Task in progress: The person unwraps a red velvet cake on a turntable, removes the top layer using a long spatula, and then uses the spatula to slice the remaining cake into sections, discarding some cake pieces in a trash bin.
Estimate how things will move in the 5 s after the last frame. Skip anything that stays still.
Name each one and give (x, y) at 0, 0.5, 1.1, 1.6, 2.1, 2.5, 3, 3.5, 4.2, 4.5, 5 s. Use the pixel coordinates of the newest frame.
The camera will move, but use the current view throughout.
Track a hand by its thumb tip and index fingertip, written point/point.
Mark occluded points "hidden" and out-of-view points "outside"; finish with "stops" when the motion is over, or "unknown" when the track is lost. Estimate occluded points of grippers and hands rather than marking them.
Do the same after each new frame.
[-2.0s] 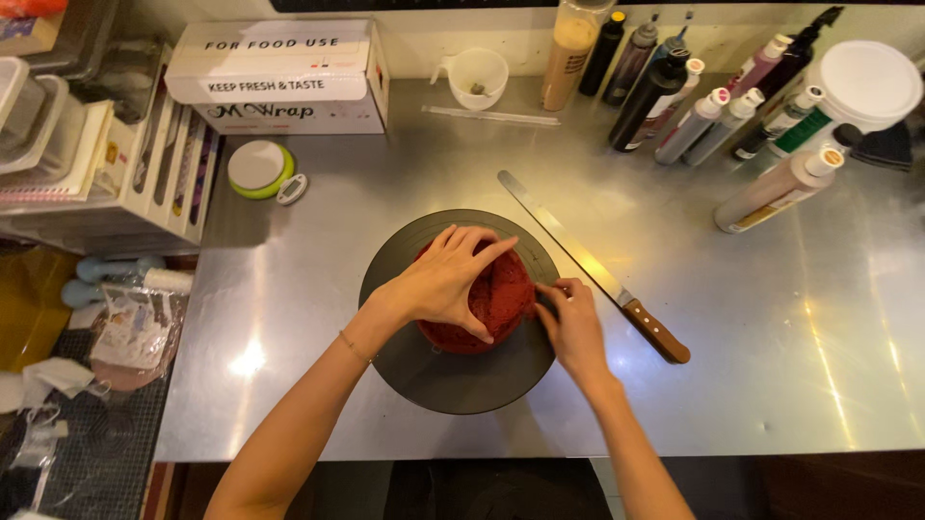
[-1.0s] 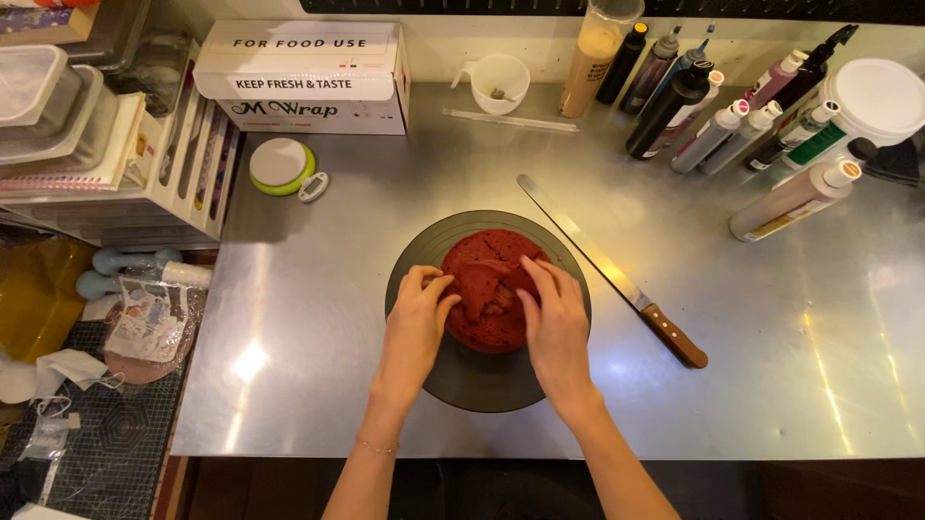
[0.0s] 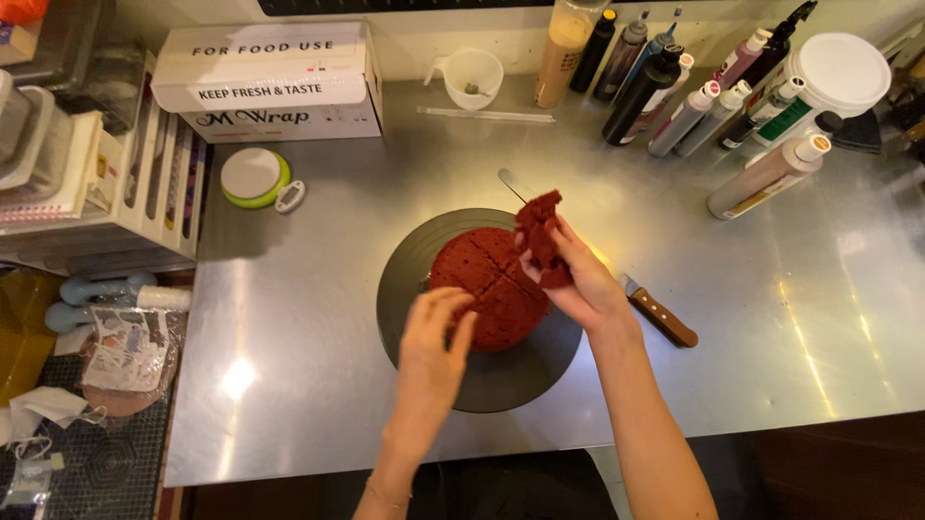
round red velvet cake: (488, 289) (488, 289) (488, 289) (488, 289) (488, 289) (488, 289) (488, 289) (488, 289) (488, 289) (488, 289) (516, 281)
long wooden-handled spatula: (606, 266) (606, 266) (606, 266) (606, 266) (606, 266) (606, 266) (606, 266) (606, 266) (611, 255) (657, 261) (600, 336)
red cake scraps: (541, 237) (581, 218) (736, 295) outside outside outside outside hidden hidden hidden hidden
left hand: (470, 315)/(465, 296) (582, 309)/(571, 281) (642, 329)/(639, 318) outside outside outside outside outside/(895, 508) (558, 314)/(539, 282) (587, 315)/(550, 262) (540, 292)/(559, 243)
right hand: (554, 227)/(537, 211) (588, 206)/(557, 201) (730, 288)/(690, 267) outside outside outside outside outside (651, 307)/(663, 292) (665, 341)/(664, 332) (601, 417)/(566, 418)

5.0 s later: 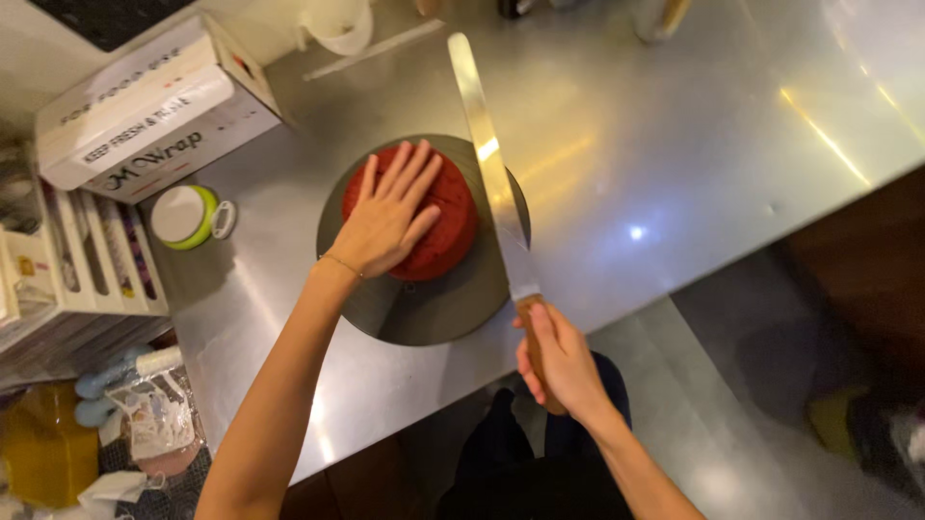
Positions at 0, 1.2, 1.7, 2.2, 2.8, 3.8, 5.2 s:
round red velvet cake: (412, 212) (405, 213) (396, 212) (392, 208) (396, 212) (380, 211) (386, 219)
long wooden-handled spatula: (507, 231) (483, 251) (472, 257) (467, 274) (465, 247) (466, 330) (463, 300)
left hand: (438, 213)/(436, 157) (427, 198)/(414, 151) (421, 191)/(401, 149) (417, 179)/(388, 142) (409, 200)/(397, 154) (391, 186)/(358, 154) (388, 201)/(369, 162)
right hand: (540, 308)/(515, 323) (514, 321)/(487, 345) (505, 333)/(481, 359) (496, 350)/(477, 376) (496, 312)/(479, 337) (496, 412)/(479, 435) (500, 368)/(479, 394)

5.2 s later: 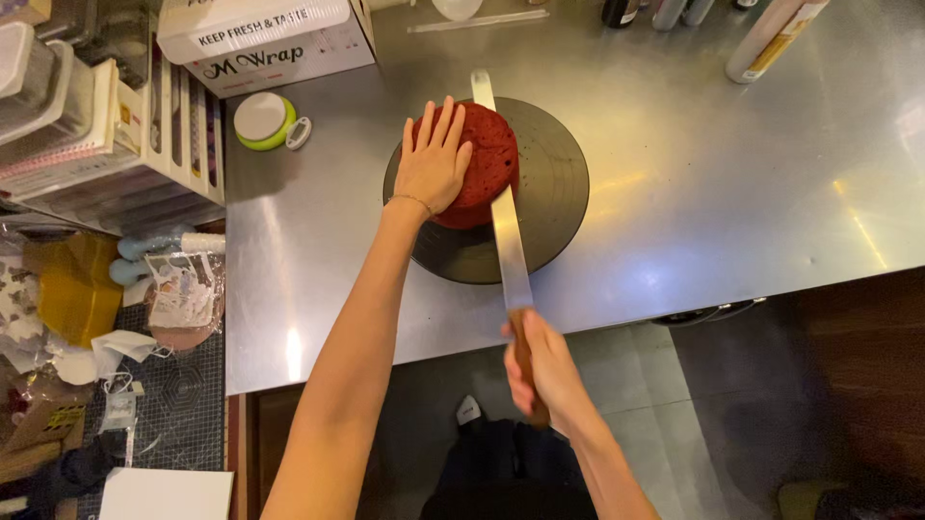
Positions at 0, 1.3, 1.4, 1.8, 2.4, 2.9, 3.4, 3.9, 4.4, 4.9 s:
long wooden-handled spatula: (510, 253) (492, 229) (494, 264) (517, 294) (503, 266) (513, 273) (492, 272) (504, 255) (492, 263) (507, 248)
left hand: (466, 149)/(458, 110) (463, 145)/(443, 112) (462, 143)/(442, 112) (468, 158)/(466, 113) (467, 145)/(446, 111) (472, 150)/(465, 110) (464, 136)/(445, 108) (465, 149)/(461, 111) (470, 142)/(450, 110) (485, 142)/(477, 103)
right hand: (533, 315)/(505, 337) (510, 291)/(487, 312) (509, 338)/(486, 355) (554, 371)/(528, 376) (521, 349)/(497, 349) (545, 355)/(514, 355) (508, 363)/(482, 357) (532, 337)/(515, 356) (506, 349)/(486, 357) (535, 325)/(500, 329)

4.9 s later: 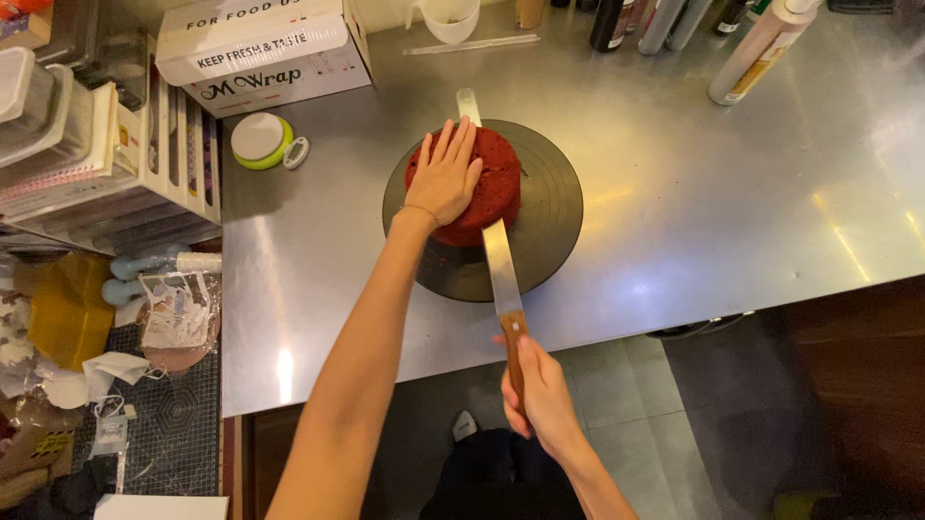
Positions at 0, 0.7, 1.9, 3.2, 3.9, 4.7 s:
round red velvet cake: (464, 185) (465, 191) (470, 193) (471, 205) stops
long wooden-handled spatula: (500, 267) (491, 290) (494, 282) (474, 251) (445, 251) (556, 233)
thin red cake layer: hidden hidden hidden (468, 186) (410, 136) (325, 237)
left hand: (479, 164)/(471, 126) (476, 163)/(454, 131) (459, 156)/(426, 132) (440, 179)/(418, 170) (372, 170)/(371, 155) (286, 215)/(239, 245)
right hand: (528, 343)/(494, 346) (506, 375)/(475, 371) (519, 365)/(493, 364) (479, 293)/(464, 296) (473, 331)/(485, 298) (555, 324)/(546, 315)

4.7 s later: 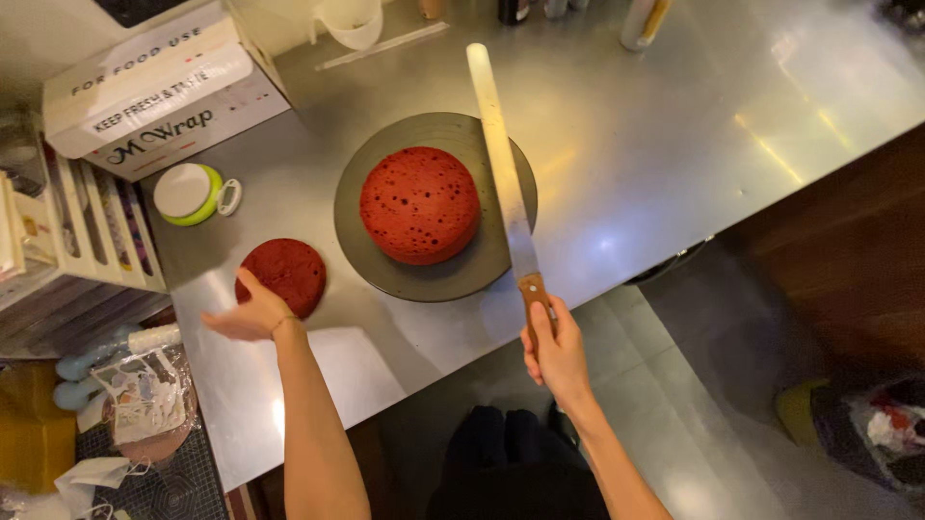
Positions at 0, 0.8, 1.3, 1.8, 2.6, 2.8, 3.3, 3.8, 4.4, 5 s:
round red velvet cake: (419, 205) (419, 205) (419, 205) (417, 208) (423, 211) (426, 202) (426, 198) (428, 196) (424, 188) (433, 186)
long wooden-handled spatula: (513, 217) (510, 207) (505, 211) (501, 236) (498, 251) (498, 223) (494, 232) (513, 303) (488, 231) (519, 278)
left hand: (233, 268)/(191, 313) (446, 201)/(440, 155) (442, 198)/(434, 154) (438, 197)/(419, 156) (438, 199)/(434, 150) (443, 187)/(427, 144) (440, 176)/(412, 141) (442, 164)/(407, 133) (447, 158)/(422, 122) (455, 172)/(447, 127)
right hand: (536, 306)/(525, 299) (535, 307)/(518, 302) (532, 302)/(514, 300) (535, 326)/(515, 324) (538, 325)/(520, 331) (530, 299)/(516, 312) (525, 309)/(517, 327) (561, 393)/(530, 401) (527, 309)/(509, 331) (569, 362)/(540, 376)

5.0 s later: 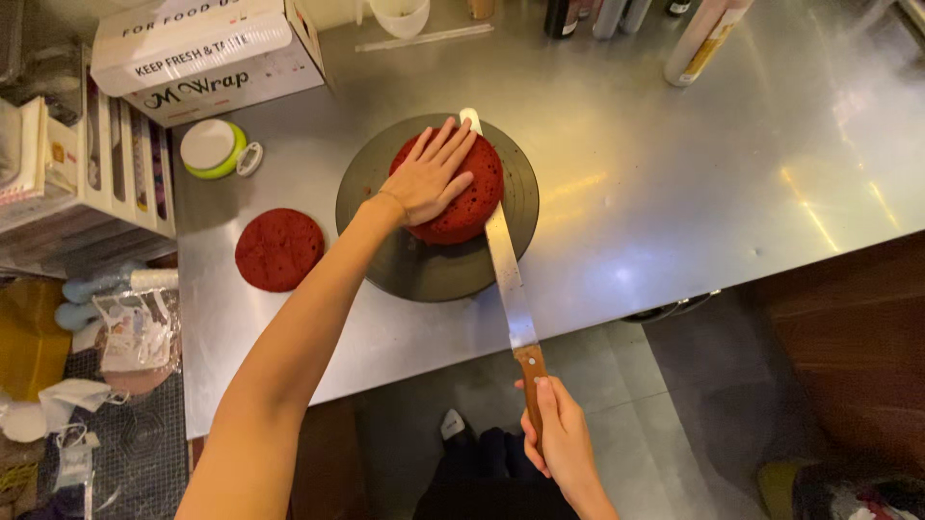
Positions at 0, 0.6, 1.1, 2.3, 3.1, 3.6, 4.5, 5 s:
round red velvet cake: (447, 185) (438, 177) (438, 180) (422, 185) (421, 188) (422, 188) (429, 197) (427, 201)
long wooden-handled spatula: (512, 289) (481, 284) (486, 267) (451, 226) (474, 292) (450, 289) (449, 286) (457, 292)
left hand: (469, 176)/(470, 130) (457, 154)/(432, 119) (459, 167)/(457, 127) (444, 166)/(429, 126) (436, 178)/(430, 133) (434, 167)/(410, 132) (440, 170)/(418, 135) (402, 193)/(380, 167)
right hand: (545, 381)/(514, 389) (495, 382)/(471, 390) (510, 354)/(483, 367) (472, 291)/(449, 305) (511, 384)/(482, 397) (469, 389)/(444, 406) (471, 369)/(452, 370) (492, 382)/(471, 390)

